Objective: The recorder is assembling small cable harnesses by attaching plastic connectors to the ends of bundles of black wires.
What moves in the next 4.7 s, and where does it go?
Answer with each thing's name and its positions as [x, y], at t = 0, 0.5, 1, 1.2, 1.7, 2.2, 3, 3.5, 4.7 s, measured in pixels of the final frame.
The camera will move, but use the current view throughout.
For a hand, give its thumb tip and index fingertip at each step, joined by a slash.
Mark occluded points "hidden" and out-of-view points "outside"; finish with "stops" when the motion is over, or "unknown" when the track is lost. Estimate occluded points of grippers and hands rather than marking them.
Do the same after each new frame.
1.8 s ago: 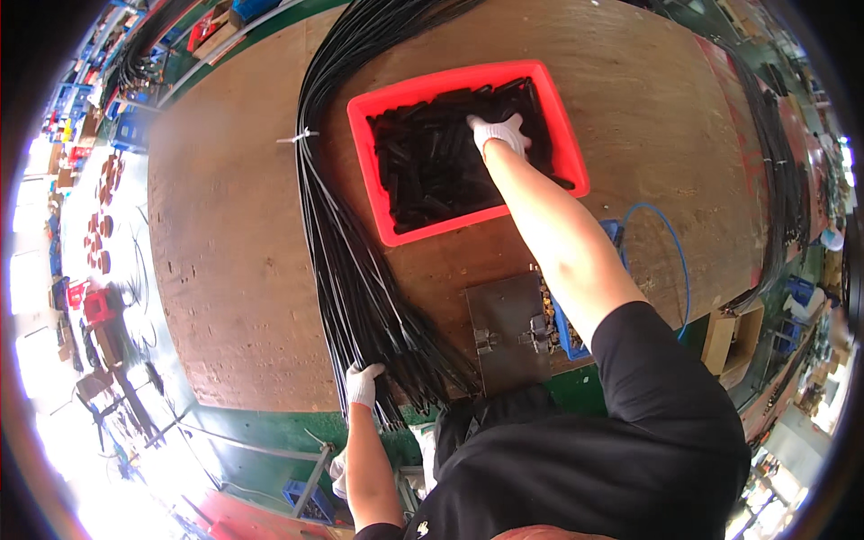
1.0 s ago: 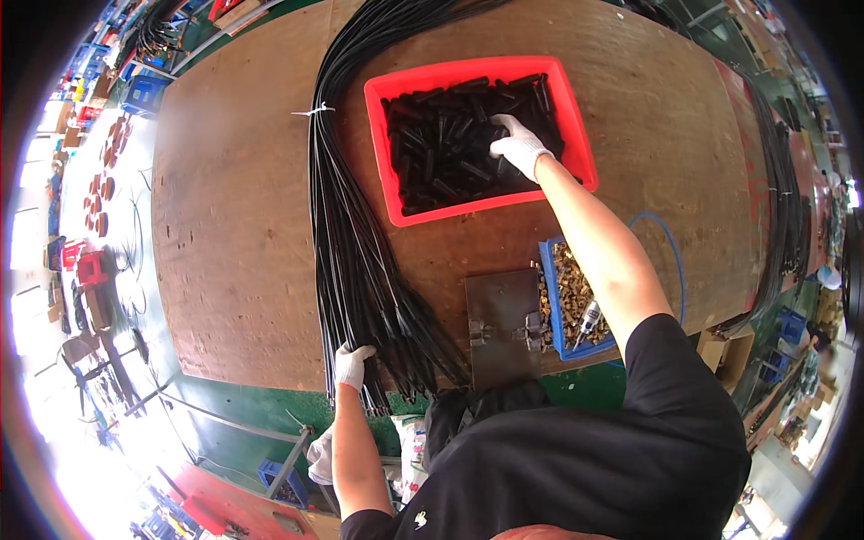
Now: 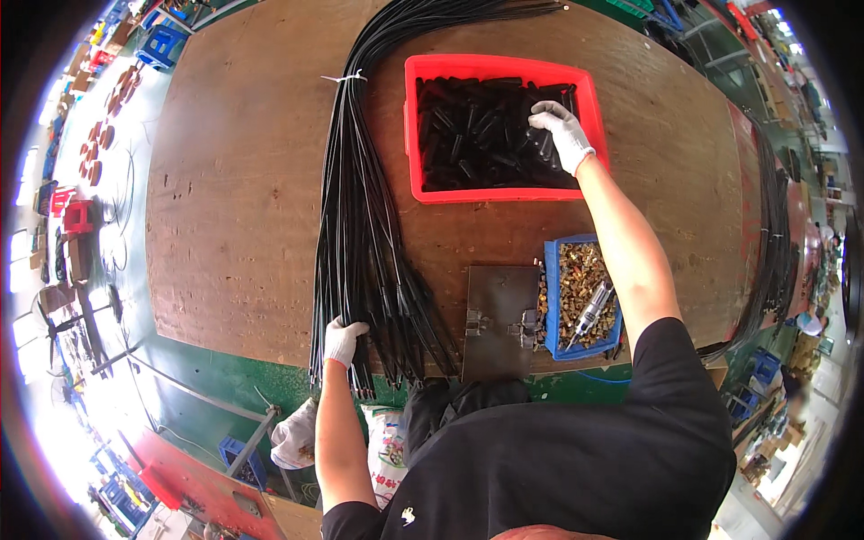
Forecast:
bundle of long black wires: [355, 200] [357, 208] [365, 222] [366, 224] [369, 245] [374, 250] [376, 246] [376, 241] [361, 251]
handful of black plastic connectors: [543, 136] [467, 242] [409, 303] [414, 302] [440, 368] [450, 400] [453, 409] [438, 371] [419, 334]
left hand: [365, 326]/[363, 317] [369, 324]/[370, 319] [390, 318]/[399, 312] [393, 316]/[401, 309] [396, 334]/[402, 338] [407, 325]/[412, 325] [411, 323]/[415, 322] [409, 327]/[414, 322] [381, 332]/[388, 333]
right hand: [531, 118]/[532, 113] [455, 260]/[458, 243] [383, 312]/[404, 296] [388, 306]/[407, 292] [430, 388]/[428, 359] [438, 425]/[437, 392] [438, 433]/[439, 392] [419, 392]/[429, 354] [408, 331]/[400, 305]

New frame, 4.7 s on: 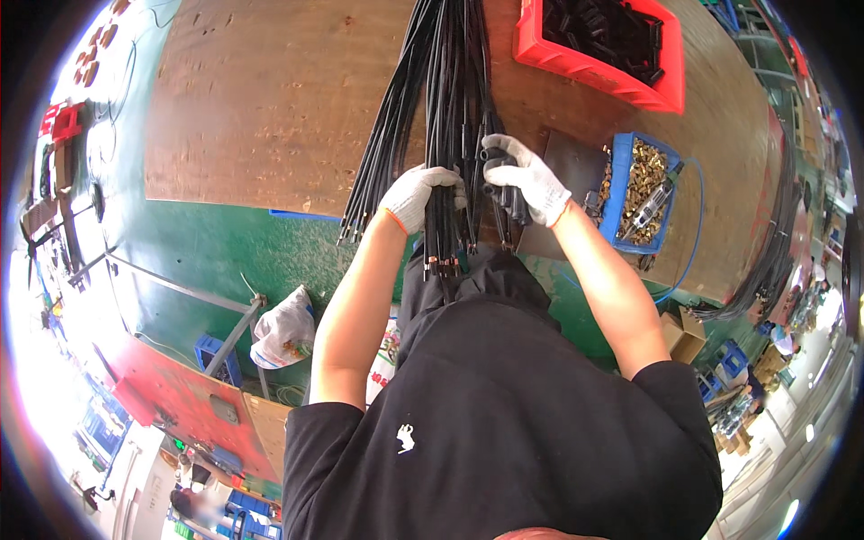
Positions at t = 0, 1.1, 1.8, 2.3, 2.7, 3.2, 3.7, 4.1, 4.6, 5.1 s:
handful of black plastic connectors: [502, 178] [493, 193] [505, 260] [504, 271] [507, 274] [501, 237] [510, 136] [493, 164] [519, 250] [515, 278]
left hand: [454, 173]/[458, 177] [457, 174]/[460, 177] [462, 178]/[462, 181] [467, 178]/[470, 179] [473, 181]/[472, 177] [462, 182]/[464, 180] [457, 180]/[457, 181] [460, 175]/[466, 182] [477, 174]/[478, 179] [485, 171]/[487, 173]
right hand: [492, 172]/[485, 145] [476, 198]/[469, 192] [488, 265]/[486, 263] [488, 281]/[482, 275] [487, 285]/[485, 282] [472, 230]/[472, 233] [481, 115]/[483, 123] [484, 176]/[468, 151] [517, 270]/[499, 199] [519, 297]/[507, 221]

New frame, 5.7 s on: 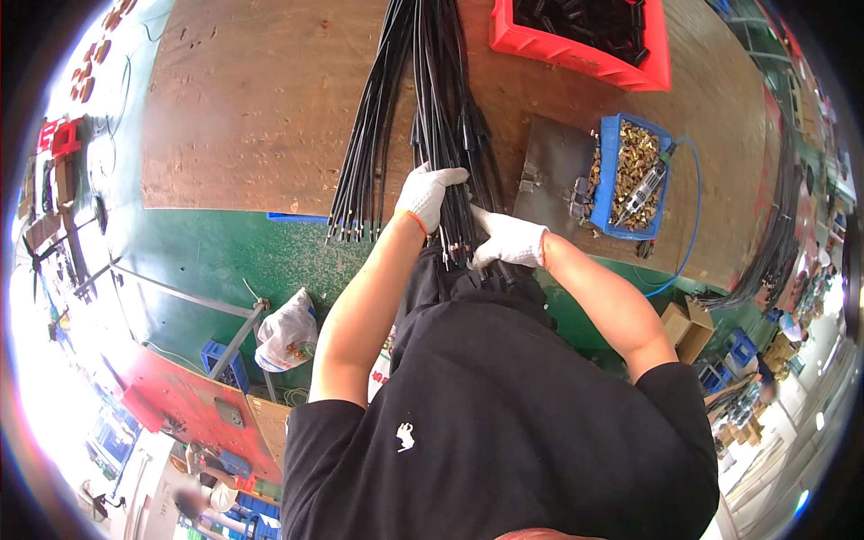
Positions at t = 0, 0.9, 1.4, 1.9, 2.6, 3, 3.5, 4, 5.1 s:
handful of black plastic connectors: [490, 251] [459, 125] [466, 151] [494, 195] [488, 229] [487, 241] [495, 256] [481, 238] [476, 217]
left hand: [464, 173]/[461, 170] [449, 162]/[451, 170] [449, 159]/[455, 164] [442, 159]/[448, 166] [448, 164]/[448, 171] [450, 163]/[449, 173] [455, 161]/[454, 168] [455, 163]/[457, 168] [436, 170]/[442, 170]
right hand: [480, 263]/[462, 204] [454, 133]/[460, 99] [449, 143]/[447, 146] [474, 190]/[469, 187] [472, 244]/[475, 226] [476, 259]/[478, 233] [488, 273]/[486, 258] [466, 250]/[468, 247] [466, 231]/[462, 212]

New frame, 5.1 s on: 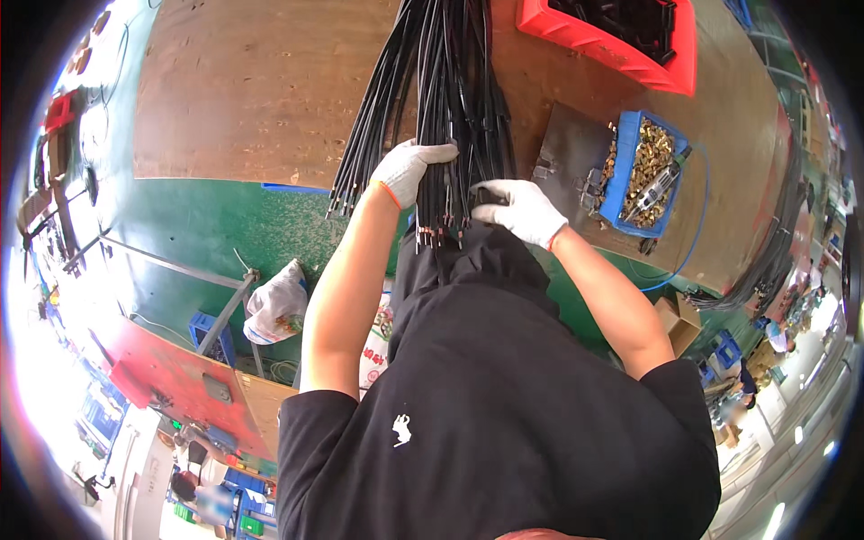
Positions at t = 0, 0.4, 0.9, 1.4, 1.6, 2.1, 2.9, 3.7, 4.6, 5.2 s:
handful of black plastic connectors: [489, 201] [497, 248] [474, 182] [471, 108] [468, 121] [467, 158] [487, 242] [449, 121] [473, 149] [475, 232]
left hand: [451, 149]/[457, 149] [464, 145]/[465, 143] [453, 142]/[454, 144] [442, 139]/[445, 149] [461, 146]/[459, 147] [449, 143]/[452, 145] [462, 149]/[461, 143] [430, 146]/[432, 146] [443, 146]/[449, 145] [452, 150]/[452, 148]
right hand: [478, 215]/[474, 194] [490, 265]/[489, 242] [462, 191]/[461, 185] [463, 74]/[460, 84] [467, 96]/[462, 100] [455, 175]/[452, 163] [480, 260]/[477, 230] [444, 111]/[448, 113] [470, 145]/[474, 139] [469, 244]/[463, 210]

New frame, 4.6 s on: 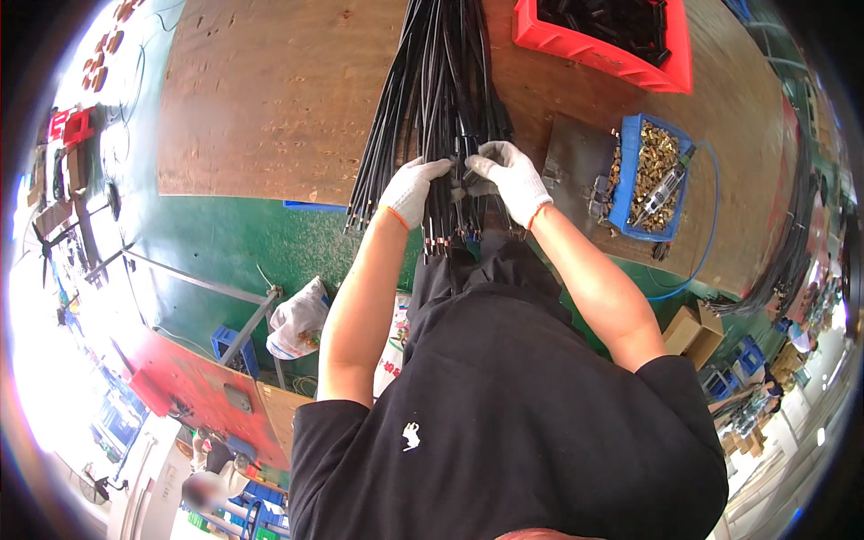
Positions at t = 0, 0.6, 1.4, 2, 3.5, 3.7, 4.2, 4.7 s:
bundle of long black wires: [444, 73] [446, 71] [442, 68] [434, 61] [430, 50] [431, 48] [439, 50] [442, 54]
handful of black plastic connectors: [478, 162] [484, 242] [467, 191] hidden hidden hidden hidden hidden
handful of black plastic connectors: hidden hidden hidden hidden [585, 13] [606, 12] [534, 96] [503, 177]
left hand: [449, 161]/[455, 160] [457, 164]/[458, 162] [452, 162]/[450, 163] [423, 172]/[422, 176] [433, 181]/[432, 185] [432, 179]/[432, 180] [435, 163]/[437, 170] [433, 166]/[430, 167]
right hand: [475, 158]/[478, 152] [478, 254]/[473, 221] [460, 201]/[479, 194] [508, 106]/[514, 111] [594, 24]/[582, 6] [601, 22]/[602, 5] [523, 110]/[519, 98] [482, 187]/[485, 175]

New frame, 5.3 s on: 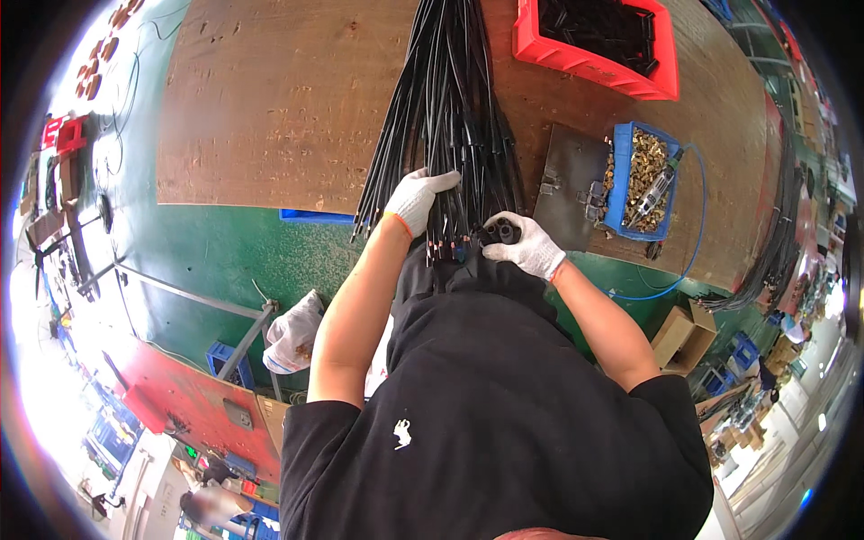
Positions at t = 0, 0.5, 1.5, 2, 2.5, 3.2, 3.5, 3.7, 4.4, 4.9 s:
handful of black plastic connectors: [499, 235] [504, 248] [473, 118] [494, 210] [509, 253] [466, 141] [458, 139] [463, 174] [474, 173] [483, 178]
left hand: [456, 175]/[456, 175] [462, 173]/[461, 173] [431, 174]/[431, 184] [454, 178]/[455, 178] [469, 175]/[466, 180] [438, 173]/[438, 181] [433, 163]/[441, 180] [449, 165]/[453, 176] [458, 174]/[458, 170] [433, 157]/[455, 172]
right hand: [486, 253]/[485, 232] [493, 269]/[489, 250] [454, 127]/[462, 123] [475, 227]/[482, 210] [496, 276]/[496, 253] [448, 153]/[456, 147] [457, 153]/[466, 133] [465, 187]/[465, 163] [476, 184]/[481, 169] [484, 153]/[477, 158]

